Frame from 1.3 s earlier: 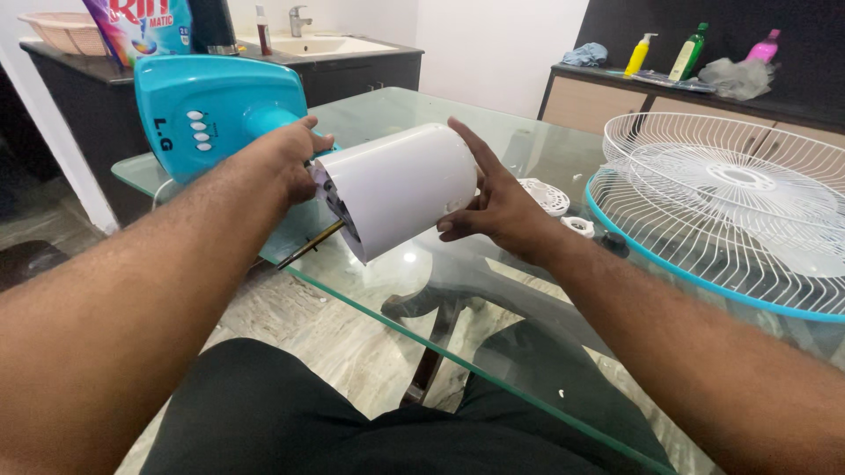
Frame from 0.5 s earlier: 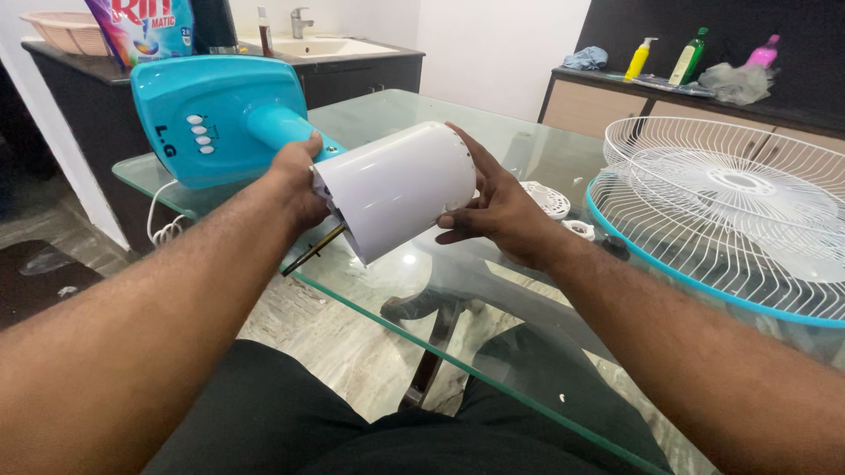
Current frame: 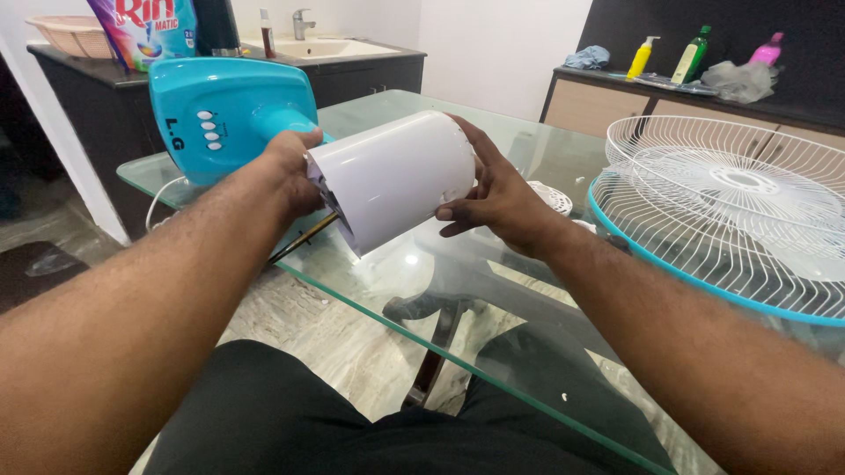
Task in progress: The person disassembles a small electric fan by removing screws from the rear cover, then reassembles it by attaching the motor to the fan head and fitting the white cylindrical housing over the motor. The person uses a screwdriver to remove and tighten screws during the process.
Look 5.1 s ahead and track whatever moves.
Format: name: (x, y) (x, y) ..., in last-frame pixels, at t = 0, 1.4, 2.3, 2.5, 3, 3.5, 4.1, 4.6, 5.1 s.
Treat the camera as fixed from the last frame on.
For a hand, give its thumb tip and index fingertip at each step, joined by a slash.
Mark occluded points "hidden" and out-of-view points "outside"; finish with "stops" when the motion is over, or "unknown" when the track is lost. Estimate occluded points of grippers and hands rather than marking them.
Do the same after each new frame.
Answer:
turquoise table fan body with motor: (259, 121) (269, 119) (269, 118) stops
white cylindrical motor housing: (393, 179) (386, 179) (381, 178) (369, 176) (369, 185) stops
left hand: (318, 130)/(343, 154) (323, 132)/(351, 148) (321, 141)/(356, 150) (322, 137)/(358, 145) (318, 133)/(336, 151) stops
right hand: (439, 217)/(451, 113) (422, 228)/(435, 114) (420, 224)/(433, 111) (404, 228)/(429, 94) (419, 211)/(418, 111) (420, 186)/(416, 117) (418, 203)/(411, 122) (420, 199)/(417, 123) (416, 185)/(413, 114)

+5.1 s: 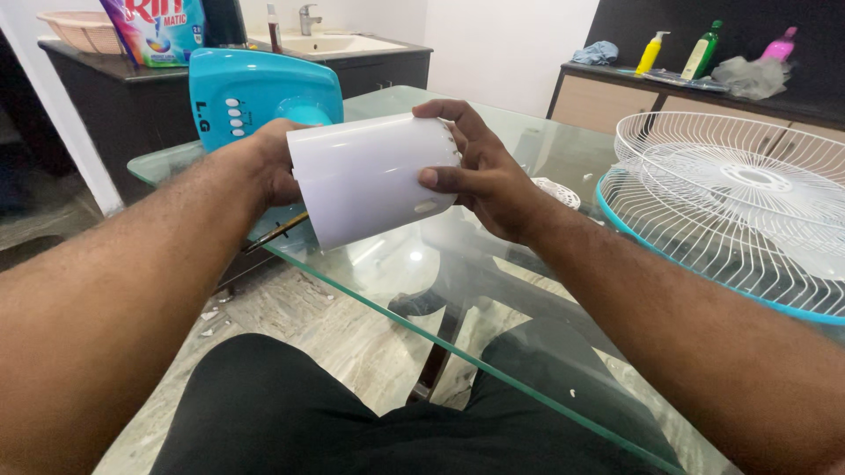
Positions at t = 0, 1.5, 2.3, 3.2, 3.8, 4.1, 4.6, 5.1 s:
turquoise table fan body with motor: (280, 108) (288, 108) (297, 118) (284, 127) stops
white cylindrical motor housing: (374, 179) (377, 176) (378, 192) (430, 214) stops
left hand: (321, 131)/(349, 145) (315, 136)/(341, 157) (328, 135)/(352, 156) (353, 153)/(361, 168) (360, 165)/(359, 184) (354, 181)/(324, 176) (363, 194)/(353, 159) (369, 206)/(361, 161)
right hand: (424, 180)/(421, 109) (424, 169)/(421, 105) (421, 180)/(422, 121) (475, 180)/(471, 159) (476, 188)/(469, 162) (475, 194)/(475, 166) (459, 207)/(456, 170) (463, 203)/(456, 173)

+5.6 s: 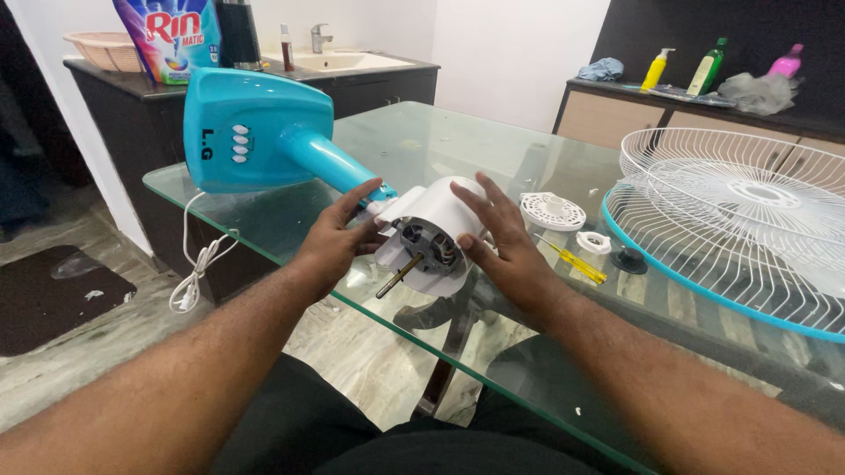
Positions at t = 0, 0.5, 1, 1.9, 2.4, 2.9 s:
turquoise table fan body with motor: (294, 142) (298, 140) (298, 140) (337, 133) (354, 129) (348, 132)
white cylindrical motor housing: (437, 232) (441, 233) (440, 234) (454, 205) (449, 214) (447, 214)
left hand: (381, 218)/(380, 179) (379, 218)/(361, 171) (378, 216)/(361, 173) (416, 148)/(405, 158) (404, 147)/(401, 161) (395, 146)/(395, 167)
right hand: (465, 239)/(459, 194) (456, 306)/(448, 199) (448, 301)/(442, 202) (457, 209)/(491, 180) (445, 195)/(491, 195) (444, 229)/(480, 201)

